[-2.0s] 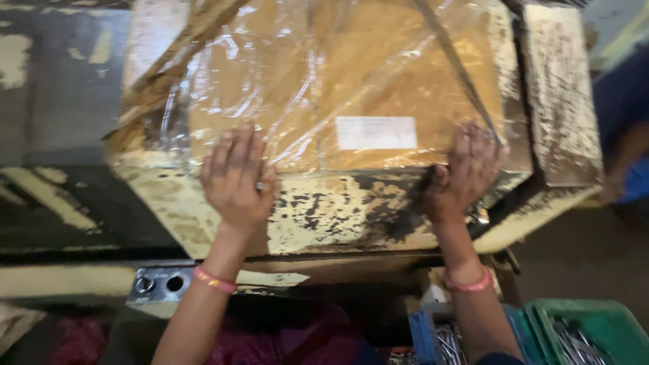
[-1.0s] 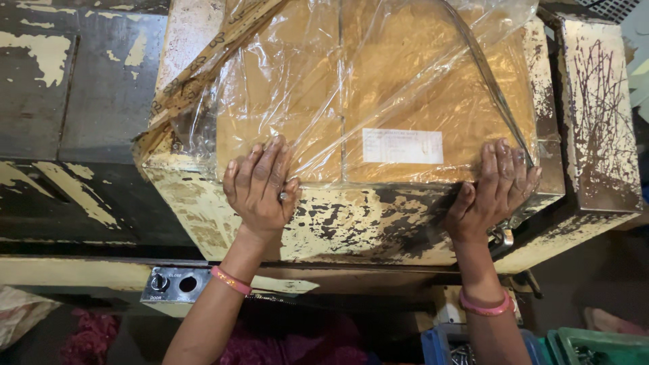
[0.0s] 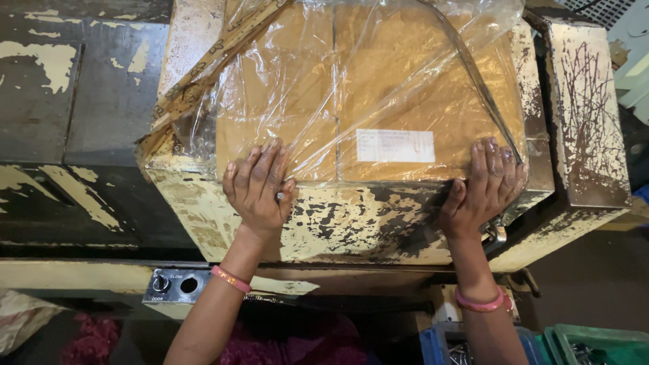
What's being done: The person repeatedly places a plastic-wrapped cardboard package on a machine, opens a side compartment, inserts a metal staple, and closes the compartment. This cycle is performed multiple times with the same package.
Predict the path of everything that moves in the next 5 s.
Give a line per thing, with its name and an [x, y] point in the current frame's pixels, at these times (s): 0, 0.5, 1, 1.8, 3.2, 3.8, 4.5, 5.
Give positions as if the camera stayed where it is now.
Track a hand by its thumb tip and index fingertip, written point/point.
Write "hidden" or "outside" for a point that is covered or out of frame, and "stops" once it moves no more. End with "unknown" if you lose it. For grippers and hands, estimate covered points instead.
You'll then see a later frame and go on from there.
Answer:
sliding machine door topped with plastic-wrapped cardboard: [340, 152] [340, 152] [340, 152] [340, 152] [394, 169] [240, 154] [139, 143] [136, 155]
thin steel rod: [279, 196] [279, 196] [278, 193] [375, 219] [514, 279] [458, 228] [352, 116] [353, 106]
left hand: [287, 177]/[281, 150] [286, 178]/[281, 150] [285, 176]/[277, 148] [390, 214]/[395, 183] [449, 216]/[439, 219] [267, 214]/[270, 227] [265, 248]/[271, 259] [259, 265]/[264, 272]
right hand: [462, 179]/[475, 144] [460, 176]/[472, 143] [456, 174]/[472, 141] [422, 215]/[427, 192] [518, 271]/[511, 279] [473, 226]/[461, 222] [343, 103]/[342, 103] [351, 83]/[354, 83]

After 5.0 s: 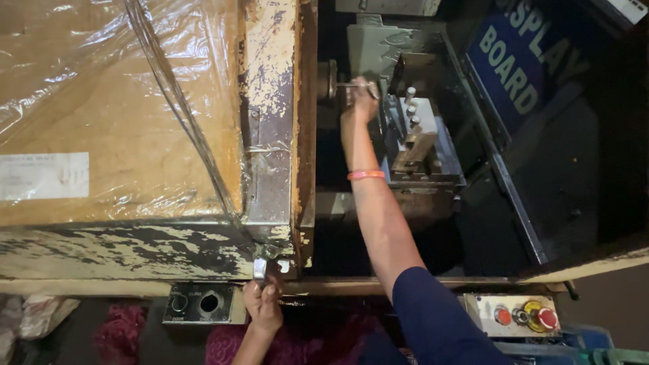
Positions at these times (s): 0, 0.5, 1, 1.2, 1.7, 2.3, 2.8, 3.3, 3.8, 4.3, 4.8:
sliding machine door topped with plastic-wrapped cardboard: [117, 177] [122, 190] [124, 202] [108, 214] [108, 214] [108, 214] [108, 214] [108, 214] [62, 184] [84, 151] [252, 209]
thin steel rod: [371, 92] [349, 87] [341, 88] [339, 88] [336, 87] [332, 86] [331, 86] [333, 84] [336, 90] [336, 90] hidden
thin steel rod: [348, 85] [349, 119] hidden hidden hidden [351, 133] [349, 132] [350, 152] [351, 175] [401, 207] [475, 279]
black rotary switch knob: [178, 303] [178, 303] [178, 303] [178, 303] [152, 328] [171, 317] [167, 315] [171, 305] [172, 334] stops
left hand: [271, 285]/[277, 288] [265, 295]/[271, 295] [268, 304]/[275, 306] [248, 302]/[243, 305] [168, 315]/[156, 322] [170, 298]/[180, 314] [181, 309]/[179, 301] [179, 300]/[170, 289] [256, 280]/[258, 254] [270, 233]/[246, 222] [346, 284]/[315, 247]
right hand: [367, 63]/[371, 62] [359, 68]/[349, 73] [341, 76]/[336, 79] [338, 85]/[330, 88] [333, 85]/[331, 88] [332, 83]/[322, 88] [330, 82]/[324, 92] [328, 76]/[332, 103] [343, 158]/[325, 155] [404, 208]/[385, 201] [461, 287]/[454, 273]

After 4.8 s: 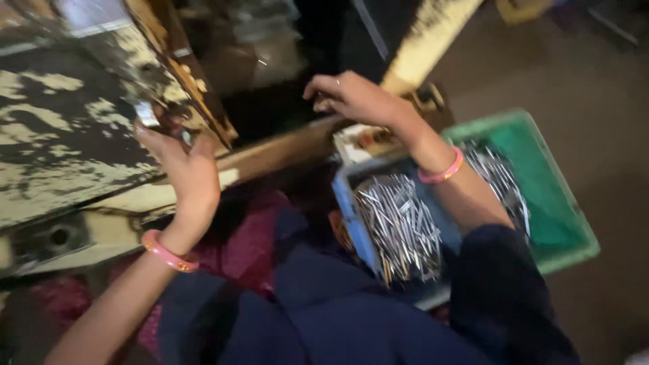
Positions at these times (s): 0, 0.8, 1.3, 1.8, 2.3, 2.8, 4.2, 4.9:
sliding machine door topped with plastic-wrapped cardboard: [71, 101] [243, 66] [240, 87] outside stops
thin steel rod: [327, 93] [457, 148] hidden hidden hidden hidden hidden hidden
thin steel rod: hidden hidden hidden hidden [352, 174] [219, 144] hidden hidden
left hand: [203, 140]/[152, 114] [346, 100]/[334, 60] [348, 132]/[333, 86] [376, 211]/[381, 196] [347, 167]/[353, 168] [231, 131]/[231, 128] [69, 49]/[51, 4] [91, 53]/[63, 11]
right hand: [319, 107]/[309, 96] [458, 153]/[452, 142] [440, 192]/[431, 183] [397, 194]/[397, 184] [384, 171]/[380, 163] [376, 139]/[374, 129] outside outside

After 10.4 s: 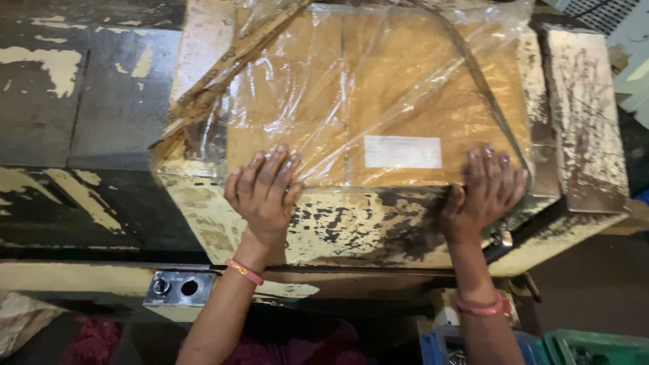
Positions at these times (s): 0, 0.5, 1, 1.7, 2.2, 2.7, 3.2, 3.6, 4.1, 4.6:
sliding machine door topped with plastic-wrapped cardboard: [347, 156] [347, 156] [347, 156] [330, 161] [300, 162] [175, 152] [135, 158] [124, 173] [121, 177] [127, 183]
thin steel rod: hidden hidden hidden hidden hidden [329, 105] [329, 105] [331, 111] [347, 113] [340, 137]
thin steel rod: hidden hidden [445, 241] [497, 283] [531, 266] [435, 254] [355, 156] [349, 127] [346, 133] [341, 120]
left hand: [297, 179]/[291, 156] [284, 190]/[290, 172] [433, 232]/[445, 229] [479, 234]/[474, 249] [445, 211]/[439, 225] [272, 229]/[268, 246] [270, 253]/[268, 267] [269, 279]/[265, 295] [261, 293]/[258, 303] [259, 303]/[257, 310]
right hand: [459, 184]/[471, 150] [443, 176]/[457, 146] [410, 261]/[411, 239] [498, 287]/[487, 273] [542, 268]/[527, 262] [440, 253]/[433, 250] [349, 151]/[346, 144] [336, 104]/[338, 99] [370, 106]/[358, 103] [352, 101]/[340, 110]

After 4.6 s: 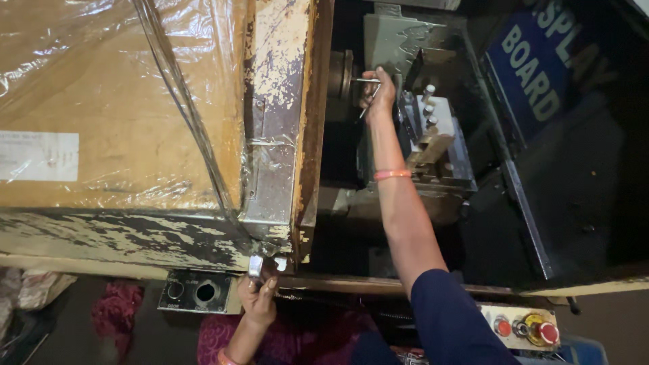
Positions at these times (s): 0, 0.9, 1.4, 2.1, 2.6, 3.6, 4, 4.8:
sliding machine door topped with plastic-wrapped cardboard: [117, 170] [83, 194] [83, 194] [83, 194] [83, 194] [191, 169] [313, 215] [512, 242]
thin steel rod: [368, 105] hidden hidden hidden [364, 122] [451, 220] [523, 269] [572, 310]
thin steel rod: [367, 80] hidden hidden [359, 72] [355, 67] hidden hidden hidden
black rotary switch knob: [174, 290] [174, 290] [163, 306] [174, 293] [176, 284] [176, 270] [176, 270] hidden
left hand: [272, 278]/[271, 284] [239, 283]/[237, 268] [175, 296]/[171, 292] [188, 287]/[185, 285] [187, 270]/[174, 279] [249, 199]/[221, 181] [341, 228]/[309, 194] [496, 271]/[506, 230]
right hand: [382, 57]/[366, 68] [370, 57]/[359, 57] [359, 57]/[355, 74] [355, 59]/[351, 74] [349, 53]/[349, 74] [424, 194]/[416, 187] [493, 241]/[493, 228] [552, 288]/[560, 279]

